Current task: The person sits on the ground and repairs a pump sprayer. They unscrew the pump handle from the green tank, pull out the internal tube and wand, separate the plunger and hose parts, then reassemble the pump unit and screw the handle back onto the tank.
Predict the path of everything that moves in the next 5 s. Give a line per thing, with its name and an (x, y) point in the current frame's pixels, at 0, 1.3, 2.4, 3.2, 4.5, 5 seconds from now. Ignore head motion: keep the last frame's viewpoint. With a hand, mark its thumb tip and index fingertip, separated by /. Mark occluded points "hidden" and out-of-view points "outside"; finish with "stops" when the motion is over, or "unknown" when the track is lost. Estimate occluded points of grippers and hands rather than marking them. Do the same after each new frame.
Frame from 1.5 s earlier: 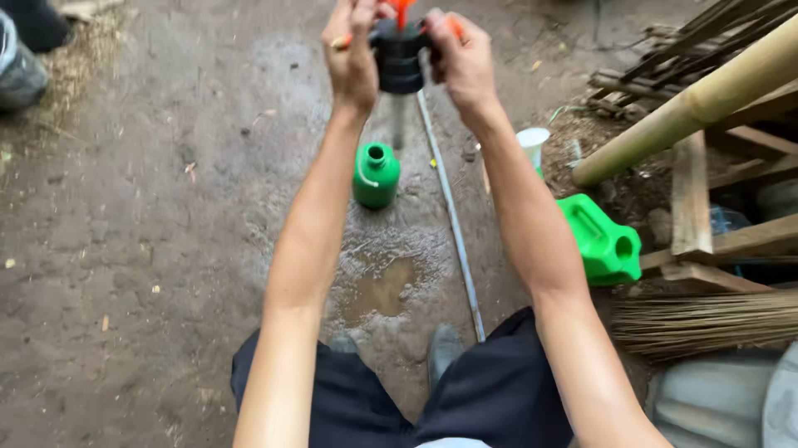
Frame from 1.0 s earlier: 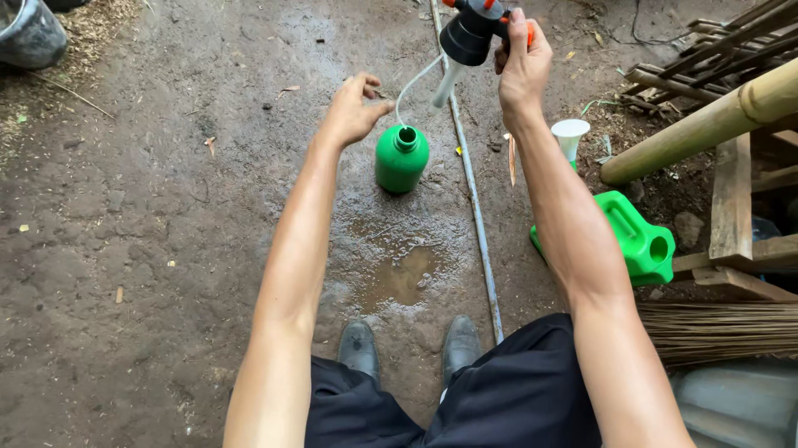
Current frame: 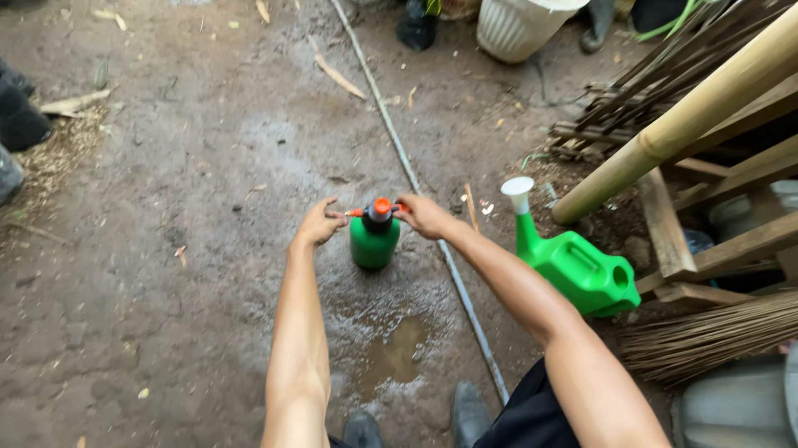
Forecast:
green sprayer tank: (373, 241) (389, 252) (392, 241) stops
metal plunger rod with orange knob: (382, 207) (395, 210) hidden (397, 201) (386, 200) (384, 200)
left hand: (359, 219)/(347, 184) (396, 263)/(370, 207) (369, 267)/(350, 242) (356, 270)/(336, 244) (361, 215)/(347, 205) (367, 257)/(345, 230)
right hand: (368, 211)/(375, 199) (407, 221)/(350, 212) (400, 208)/(363, 217) (399, 188)/(361, 195) (352, 212)/(379, 148) (298, 202)/(309, 138)

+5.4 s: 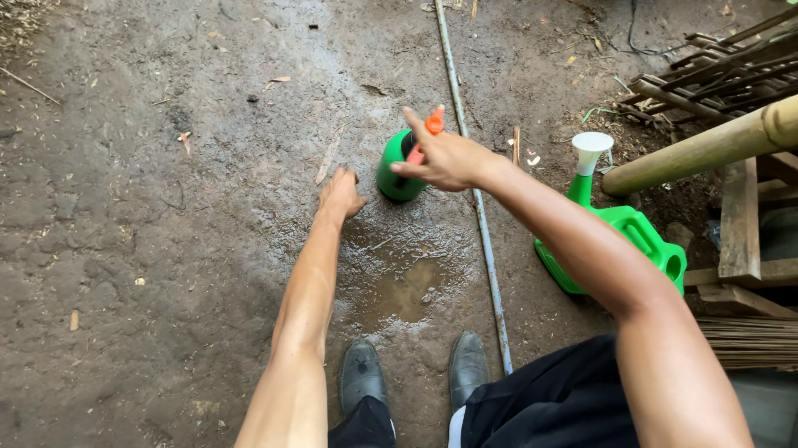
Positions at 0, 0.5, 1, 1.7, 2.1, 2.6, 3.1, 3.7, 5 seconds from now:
green sprayer tank: (399, 169) (408, 167) (406, 168) (404, 174) (405, 169) (406, 169) (418, 164) (413, 168) (402, 224)
black and orange sprayer head with hose: (419, 144) (418, 143) (417, 145) (412, 154) (418, 145) (418, 148) (421, 129) (433, 122) (398, 227)
metal plunger rod with orange knob: (433, 126) (433, 126) (430, 128) (430, 128) (430, 127) (430, 129) (430, 130) (456, 140) hidden
left hand: (371, 198)/(359, 175) (370, 204)/(360, 177) (364, 202)/(351, 176) (365, 202)/(353, 179) (372, 203)/(357, 169) (406, 201)/(392, 131) (433, 187)/(411, 123) (443, 188)/(420, 140) (423, 237)/(404, 183)
right hand: (379, 168)/(401, 95) (406, 127)/(443, 74) (366, 89)/(394, 45) (334, 138)/(345, 71) (396, 120)/(441, 61) (423, 157)/(402, 119) (400, 166)/(405, 122) (413, 139)/(445, 143) (395, 199)/(392, 174)

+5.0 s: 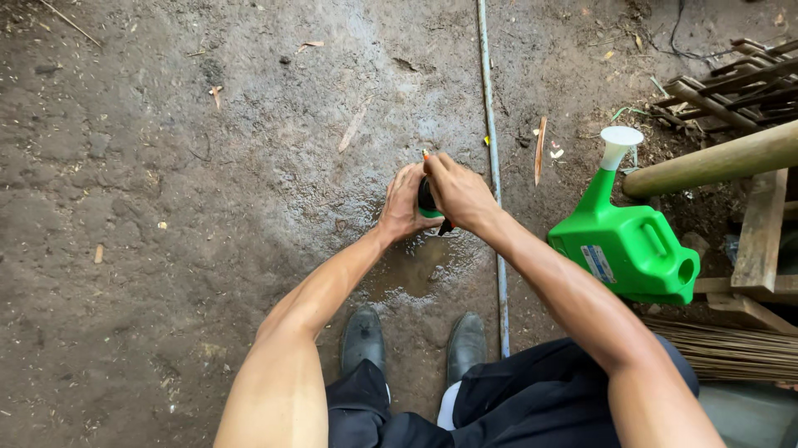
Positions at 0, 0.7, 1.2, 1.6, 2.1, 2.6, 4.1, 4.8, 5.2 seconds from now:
green sprayer tank: (426, 203) (418, 208) (424, 208) (419, 207) (421, 207) (427, 201) (433, 190) (428, 185) (439, 191)
black and orange sprayer head with hose: (434, 195) (445, 177) (445, 177) (445, 177) (445, 177) (445, 177) (480, 139) (444, 162) (469, 197)
metal plunger rod with orange knob: hidden (472, 201) (472, 202) (472, 204) (483, 205) (506, 203) (498, 265) stops
left hand: (446, 218)/(434, 162) (448, 236)/(443, 181) (455, 248)/(455, 196) (452, 237)/(446, 185) (450, 243)/(450, 189) (442, 229)/(435, 173) (467, 199)/(460, 150) (460, 207)/(434, 155) (460, 228)/(424, 165)
right hand: (425, 175)/(425, 149) (478, 200)/(468, 175) (459, 217)/(467, 201) (463, 164)/(467, 170) (501, 197)/(501, 195) (538, 153)/(534, 170) (442, 145)/(459, 135) (420, 188)/(409, 158) (458, 227)/(436, 208)

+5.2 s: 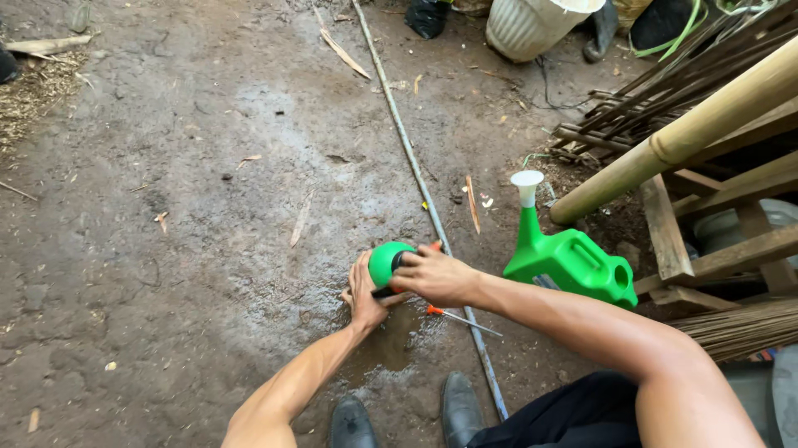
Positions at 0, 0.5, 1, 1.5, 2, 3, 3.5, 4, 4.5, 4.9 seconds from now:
green sprayer tank: (389, 265) (386, 268) (377, 268) (372, 263) (377, 269) (371, 262) (375, 268) (375, 268) (375, 269) (385, 272)
black and orange sprayer head with hose: (405, 265) (402, 261) (391, 260) (391, 257) (371, 253) (387, 255) (383, 255) (390, 253) (420, 216) (493, 232)
translucent white pump cylinder: hidden hidden hidden hidden hidden hidden hidden hidden (394, 243) (431, 240)
left hand: (416, 295)/(369, 246) (401, 292)/(364, 241) (394, 288)/(356, 238) (392, 292)/(356, 235) (391, 291)/(352, 235) (382, 291)/(357, 231) (384, 295)/(355, 238) (384, 297)/(354, 242) (381, 288)/(344, 245) (387, 249)/(373, 227)
right hand: (412, 294)/(388, 281) (436, 284)/(442, 281) (343, 241)/(355, 215) (380, 291)/(386, 287) (329, 252)/(350, 231) (355, 302)/(387, 287) (351, 244)/(374, 230) (387, 257)/(421, 260) (415, 223)/(419, 191) (495, 219)/(483, 215)

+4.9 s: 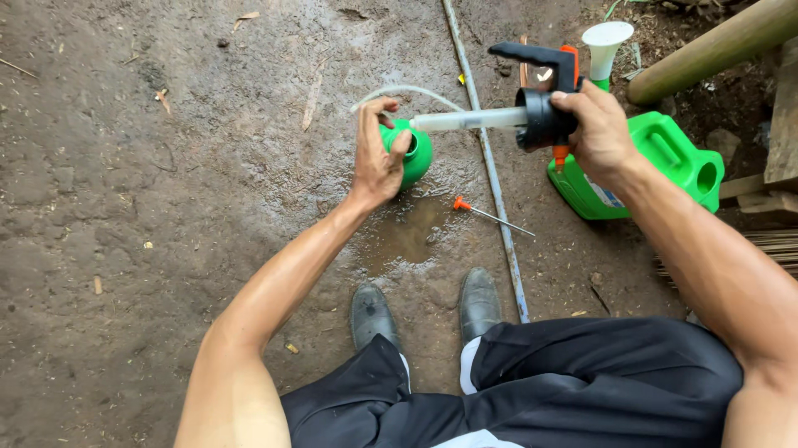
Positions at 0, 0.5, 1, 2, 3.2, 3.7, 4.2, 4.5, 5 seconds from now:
black and orange sprayer head with hose: (549, 109) (463, 105) (457, 37) (476, 67) (462, 80) (463, 77) (483, 80) (534, 48) (548, 54)
translucent white pump cylinder: (466, 119) (390, 66) outside (427, 87) (424, 111) (420, 112) (440, 119) (447, 91) (447, 101)
left hand: (408, 132)/(395, 102) outside/(353, 20) outside (427, 94)/(409, 97) (432, 112)/(425, 121) (440, 115)/(429, 125) (455, 144)/(438, 141) (452, 104)/(434, 107) (445, 89)/(440, 125)
right hand: (556, 91)/(541, 84) (470, 101)/(456, 84) (445, 12)/outside (480, 25)/(490, 42) (458, 54)/(475, 46) (476, 64)/(480, 43) (510, 67)/(504, 46) (546, 14)/(532, 14) (572, 10)/(545, 10)

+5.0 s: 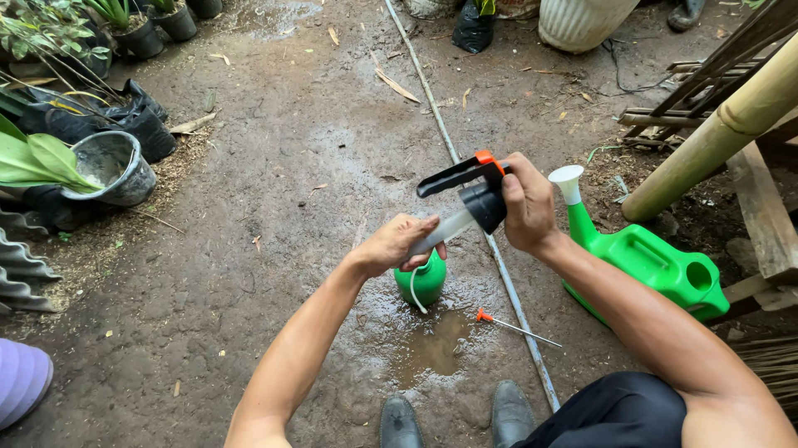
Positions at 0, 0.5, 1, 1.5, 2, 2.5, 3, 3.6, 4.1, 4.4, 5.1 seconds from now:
black and orange sprayer head with hose: (485, 198) (479, 194) (470, 192) (467, 188) (535, 168) (522, 255) (521, 268) stops
metal plunger rod with orange knob: (516, 330) (516, 330) (516, 330) (516, 330) (516, 330) (516, 330) (516, 330) (516, 330) (501, 328) (494, 316) (491, 121)
translucent white pump cylinder: (441, 231) (439, 222) (428, 220) (427, 211) (358, 186) (368, 210) (375, 216) (383, 222) (395, 234) (390, 208) (403, 171)
left hand: (441, 224)/(443, 249) (439, 231)/(432, 237) (425, 213)/(426, 219) (421, 210)/(420, 213) (365, 203)/(362, 191) (372, 228)/(371, 217) (374, 236)/(373, 224) (375, 241)/(378, 235) (387, 250)/(389, 254) (383, 220)/(391, 232) (388, 179)/(404, 185)
right hand: (508, 172)/(496, 173) (504, 170)/(494, 176) (497, 174)/(485, 176) (493, 174)/(483, 173) (564, 138)/(547, 151) (525, 231)/(532, 239) (550, 248)/(544, 261) (546, 295)/(558, 289) (518, 349)/(521, 333) (505, 331)/(511, 325) (554, 88)/(542, 104)

